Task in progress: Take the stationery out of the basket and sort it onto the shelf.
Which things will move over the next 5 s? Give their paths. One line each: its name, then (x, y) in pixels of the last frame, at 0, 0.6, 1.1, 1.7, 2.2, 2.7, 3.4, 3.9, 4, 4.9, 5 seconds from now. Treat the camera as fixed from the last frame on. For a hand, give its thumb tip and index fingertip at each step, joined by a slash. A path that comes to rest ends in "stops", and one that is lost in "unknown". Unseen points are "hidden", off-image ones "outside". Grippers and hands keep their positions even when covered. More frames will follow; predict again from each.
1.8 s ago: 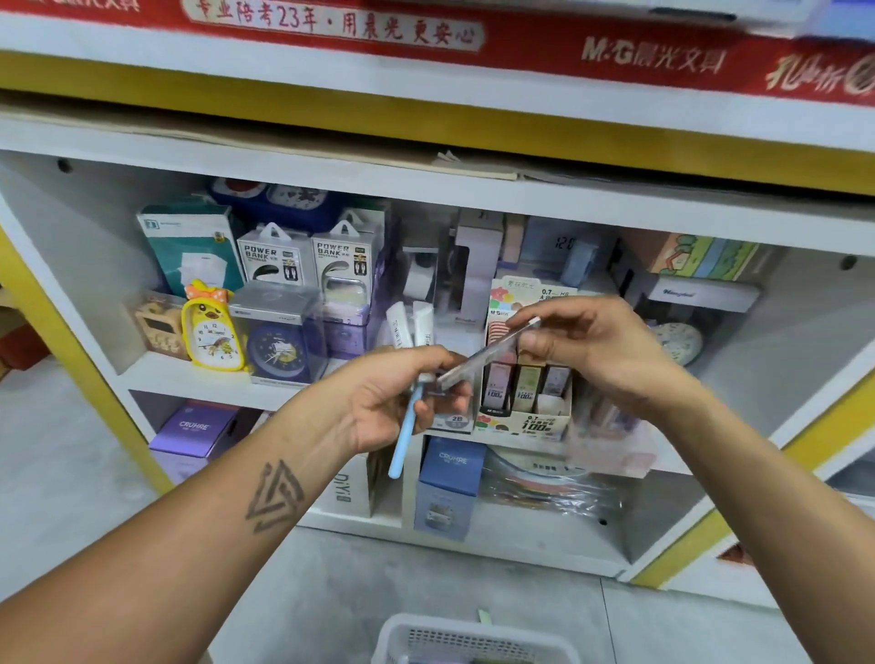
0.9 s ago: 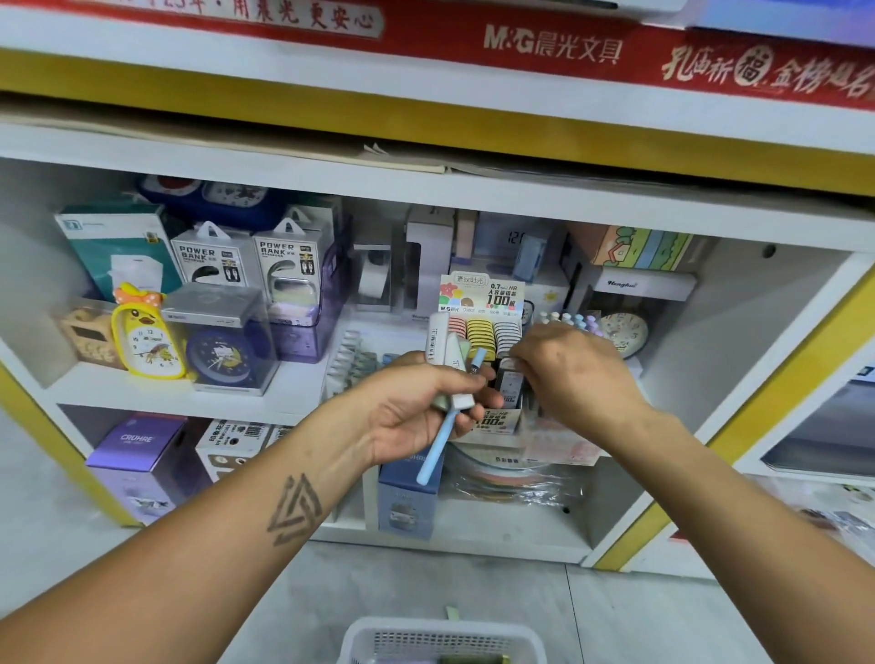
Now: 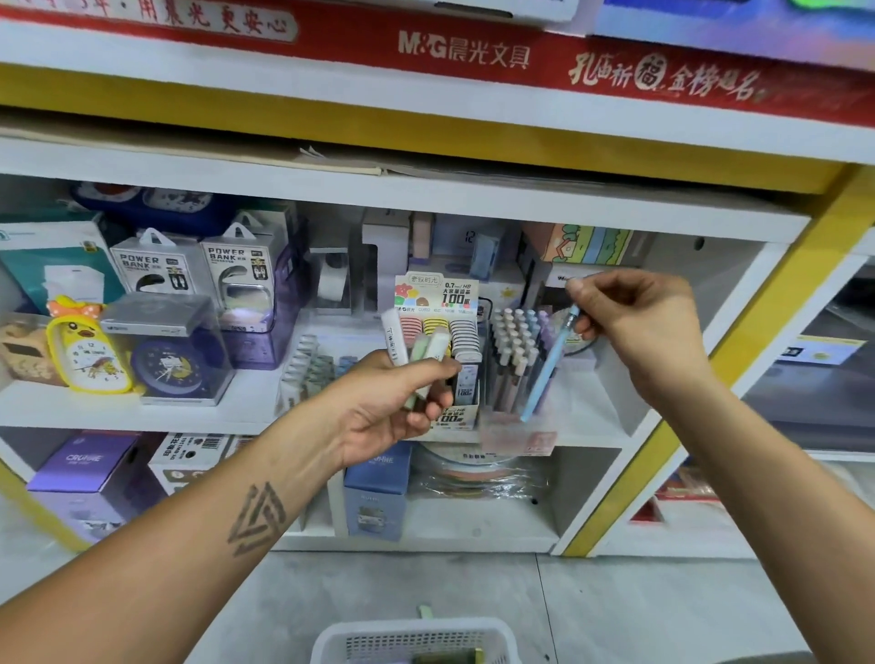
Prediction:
light blue mechanical pencil: (550, 364) (538, 369) (530, 367) hidden hidden hidden hidden hidden hidden hidden hidden
small white stationery case: (433, 357) (482, 376) (477, 375) (475, 381) (432, 365) (415, 356) (337, 322) hidden hidden hidden hidden
small pale green stationery case: (417, 359) (460, 373) (458, 369) (452, 369) (387, 356) (327, 353) (236, 350) (277, 363) (291, 367) (388, 366) (400, 362)
small white stationery case: (395, 338) (444, 350) (442, 348) (427, 343) (361, 340) (290, 319) (189, 318) (234, 327) (247, 331) (326, 334) (335, 335)
left hand: (458, 376)/(457, 376) (491, 386)/(498, 383) (487, 382)/(492, 382) (478, 380)/(488, 377) (415, 381)/(421, 368) (341, 347)/(341, 350) (240, 353)/(252, 346) (284, 367)/(287, 364) (296, 370)/(296, 368) (373, 381)/(374, 373) (381, 384)/(383, 374)
right hand: (572, 282)/(573, 292) (554, 331)/(546, 326) (546, 337)/(540, 330) (485, 341)/(486, 348) (459, 364)/(452, 345) (431, 337)/(424, 325) (350, 304)/(347, 295) (374, 352)/(370, 355) (372, 355)/(368, 356) (398, 343)/(404, 339) (414, 341)/(412, 339)

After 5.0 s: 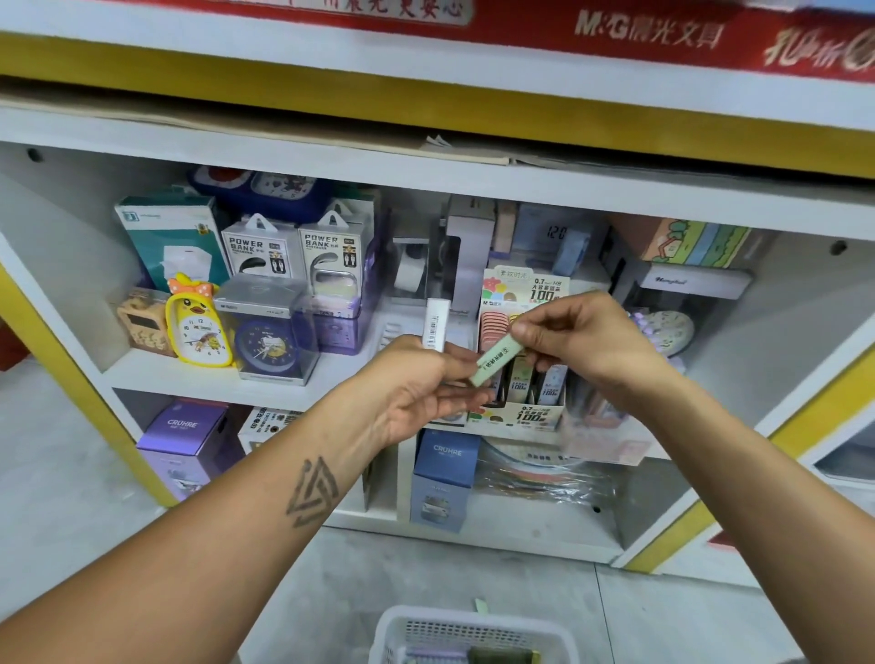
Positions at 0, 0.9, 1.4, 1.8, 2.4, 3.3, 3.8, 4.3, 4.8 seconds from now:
small pale green stationery case: (498, 357) (428, 328) (412, 340) (415, 337) (411, 337) (407, 342) hidden hidden hidden
small white stationery case: (435, 326) (366, 323) (358, 333) (359, 335) (361, 333) (360, 330) (369, 325) (411, 327) (443, 328)
left hand: (478, 379)/(481, 368) (356, 310)/(365, 330) (354, 334)/(357, 330) (359, 333)/(354, 330) (361, 332)/(350, 331) (361, 329)/(347, 326) (365, 335)/(358, 332) (385, 313)/(387, 324) (419, 343)/(414, 326)
right hand: (513, 337)/(510, 335) (441, 312)/(436, 308) (418, 329)/(409, 329) (424, 326)/(416, 323) (415, 327)/(409, 324) (410, 332)/(402, 328) (392, 310)/(386, 316) (437, 342)/(432, 329) (469, 325)/(464, 310)

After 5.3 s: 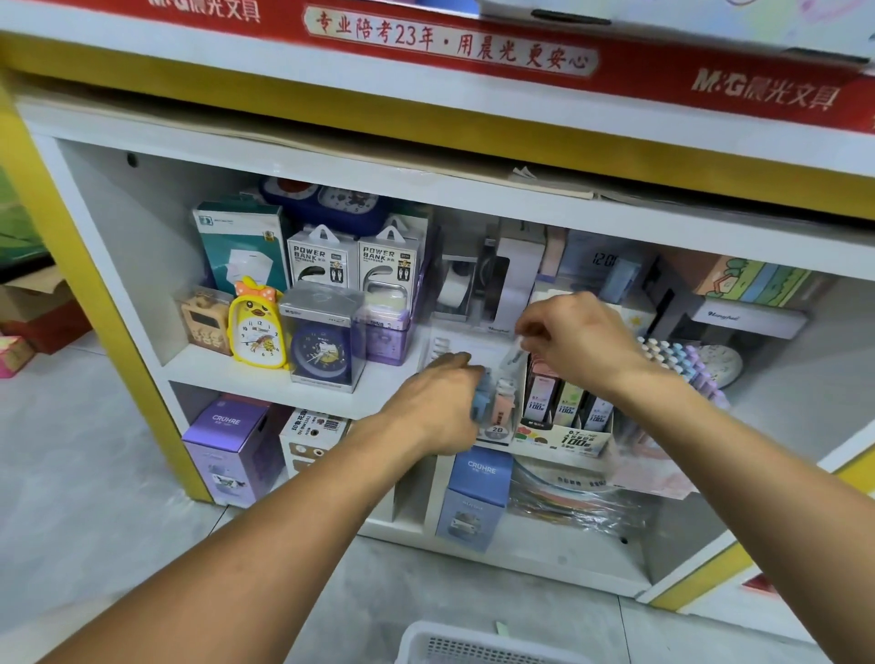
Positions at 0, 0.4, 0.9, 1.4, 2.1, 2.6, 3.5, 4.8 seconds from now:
small white stationery case: (514, 356) (502, 377) hidden hidden hidden hidden hidden hidden
small pale green stationery case: (502, 628) (502, 628) (502, 628) (502, 628) (502, 628) (514, 653) hidden hidden
left hand: (467, 416)/(482, 369) (454, 429)/(480, 376) (467, 415)/(488, 393) (483, 605)/(482, 599) (475, 659)/(483, 653) (499, 638)/(506, 635) outside outside
right hand: (524, 337)/(516, 331) (506, 364)/(498, 362) (528, 382)/(502, 379) (559, 643)/(540, 636) outside outside outside outside

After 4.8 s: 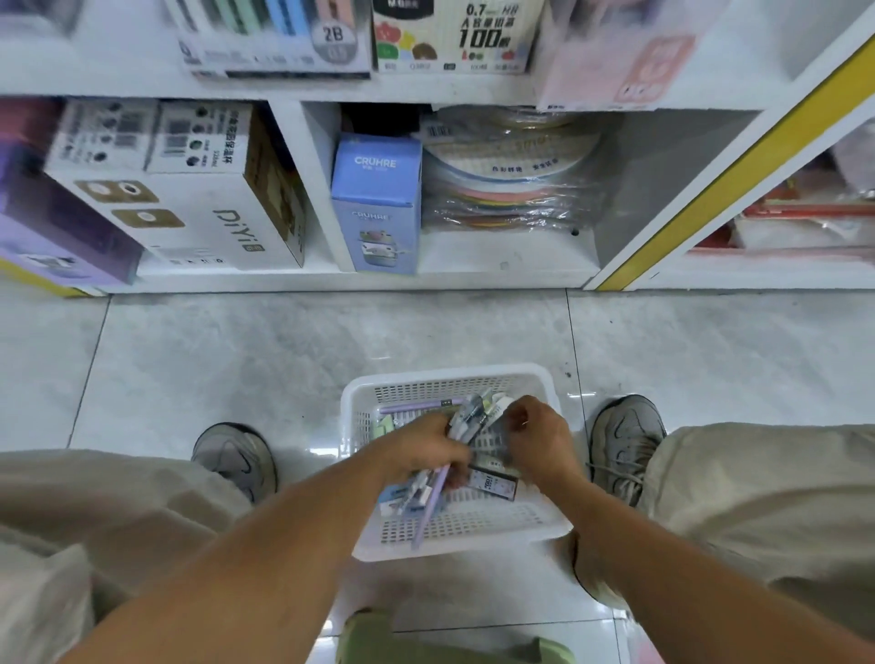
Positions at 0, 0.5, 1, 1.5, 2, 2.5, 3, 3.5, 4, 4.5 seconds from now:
yellow pencil lead case: hidden (519, 397) (730, 75) outside outside hidden hidden hidden hidden hidden
bunch of mechanical pencils and small cases: (448, 449) (466, 401) (504, 179) outside outside outside outside outside outside outside
purple mechanical pencil: (432, 502) (446, 446) (456, 263) outside (400, 9) outside outside outside outside hidden
left hand: (468, 464)/(472, 446) (511, 391)/(528, 404) (592, 139)/(598, 196) outside outside outside outside outside outside outside
right hand: (514, 428)/(504, 418) (526, 369)/(528, 360) (735, 16)/outside outside outside outside outside outside outside outside

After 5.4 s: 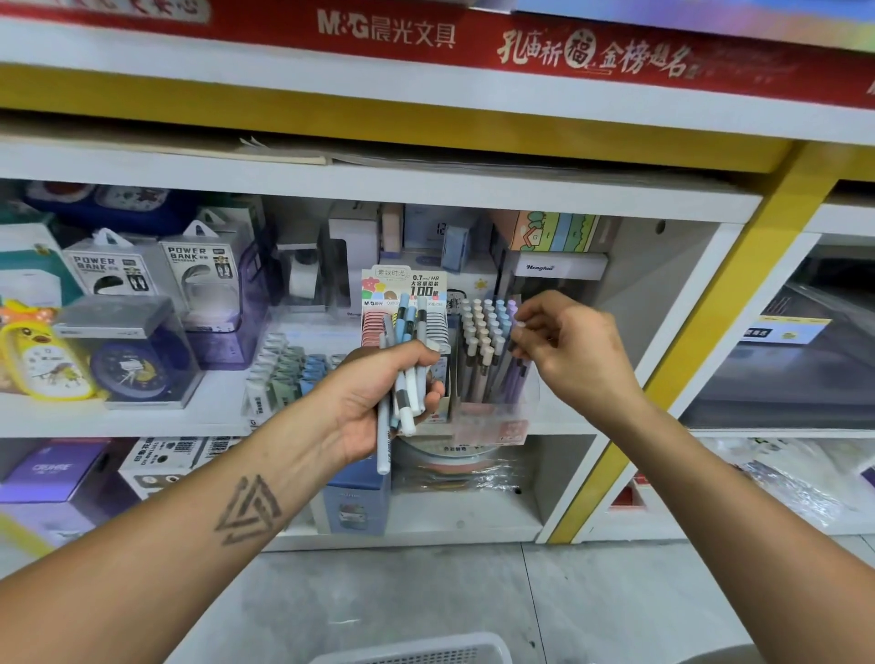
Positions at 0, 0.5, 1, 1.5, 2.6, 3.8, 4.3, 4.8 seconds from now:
bunch of mechanical pencils and small cases: (402, 376) (411, 381) (399, 379) (420, 378) (311, 352) (193, 368) (197, 363) (286, 383)
grey mechanical pencil: (506, 359) (500, 360) (478, 379) hidden hidden hidden hidden hidden
small white stationery case: hidden hidden hidden (408, 421) (375, 384) (340, 339) hidden hidden
left hand: (441, 362)/(437, 364) (450, 371)/(446, 368) (440, 370)/(438, 371) (461, 368)/(463, 373) (346, 346)/(342, 346) (235, 354)/(228, 356) (241, 356)/(234, 358) (342, 374)/(342, 379)
right hand: (518, 331)/(515, 324) (518, 332)/(519, 334) (484, 351)/(484, 353) (448, 350)/(452, 361) (369, 382)/(361, 341) (346, 321)/(337, 320) (347, 341)/(338, 345) (337, 319)/(343, 321)

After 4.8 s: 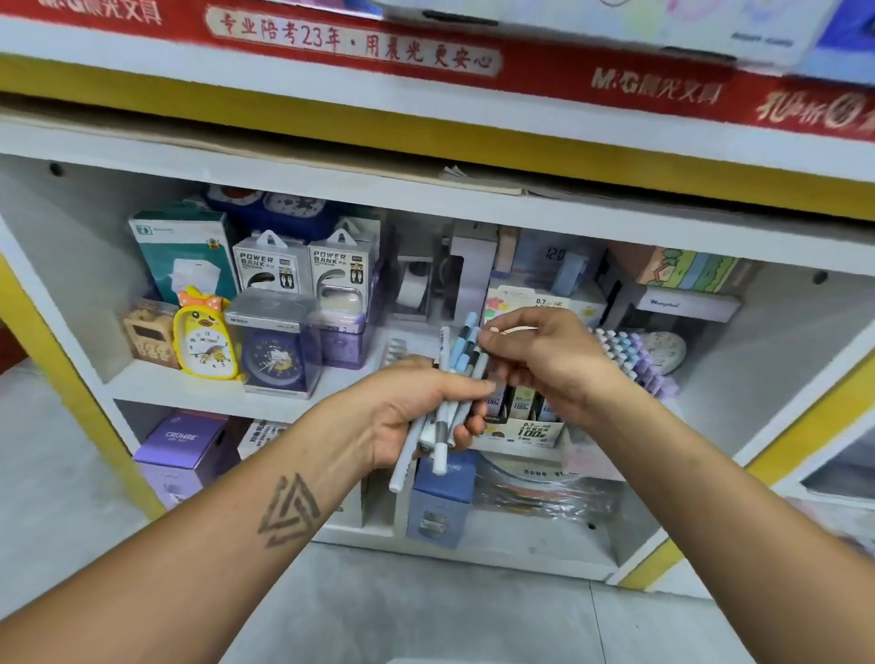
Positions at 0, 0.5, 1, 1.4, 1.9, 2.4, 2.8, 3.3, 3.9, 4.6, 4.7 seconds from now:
bunch of mechanical pencils and small cases: (446, 394) (526, 402) (546, 405) (558, 410) (570, 417) (550, 421) (555, 415) (556, 413) (557, 413) (562, 415) (565, 414)
grey mechanical pencil: (468, 387) (644, 373) (650, 398) (641, 408) hidden hidden hidden hidden hidden hidden hidden
light blue mechanical pencil: hidden hidden hidden (591, 378) (601, 395) (654, 355) (662, 384) (642, 399) (642, 397) (642, 378) hidden
left hand: (501, 392)/(498, 397) (576, 389)/(563, 399) (591, 398)/(587, 400) (610, 400)/(606, 406) (635, 416)/(632, 422) (609, 417)/(604, 424) (611, 408)/(602, 409) (611, 404)/(603, 405) (612, 407)/(605, 405) (621, 410)/(614, 412) (623, 406)/(619, 409)
right hand: (487, 338)/(490, 340) (668, 323)/(668, 311) (666, 368)/(675, 358) (657, 384)/(670, 384) (621, 354)/(619, 373) (726, 307)/(715, 309) (683, 344)/(677, 344) (656, 370)/(648, 358) (665, 370)/(654, 365) (651, 348)/(639, 354) (632, 348)/(626, 362)

